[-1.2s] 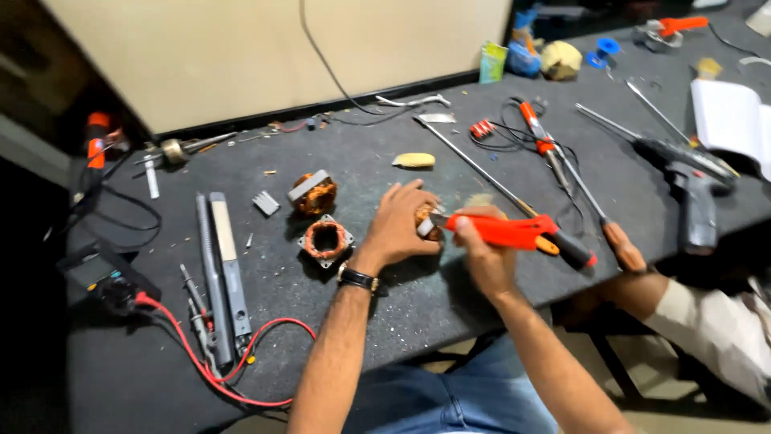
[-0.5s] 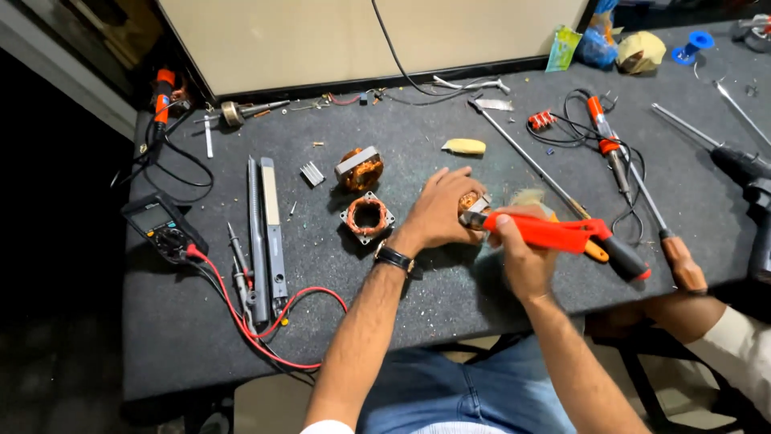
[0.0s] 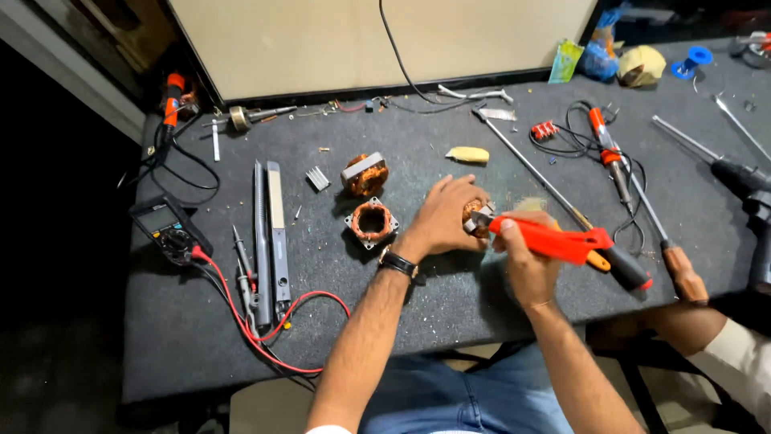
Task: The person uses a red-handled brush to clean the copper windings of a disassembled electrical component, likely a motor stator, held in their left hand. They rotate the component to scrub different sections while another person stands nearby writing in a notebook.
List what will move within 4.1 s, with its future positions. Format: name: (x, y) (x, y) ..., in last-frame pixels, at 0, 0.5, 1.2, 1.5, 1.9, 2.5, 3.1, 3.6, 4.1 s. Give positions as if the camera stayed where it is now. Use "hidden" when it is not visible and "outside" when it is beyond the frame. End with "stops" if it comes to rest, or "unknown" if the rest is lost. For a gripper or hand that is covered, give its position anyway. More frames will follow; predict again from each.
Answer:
red-handled utility knife: (545, 239) (544, 236) (548, 237) (546, 230) (546, 236) (551, 230) (554, 225) stops

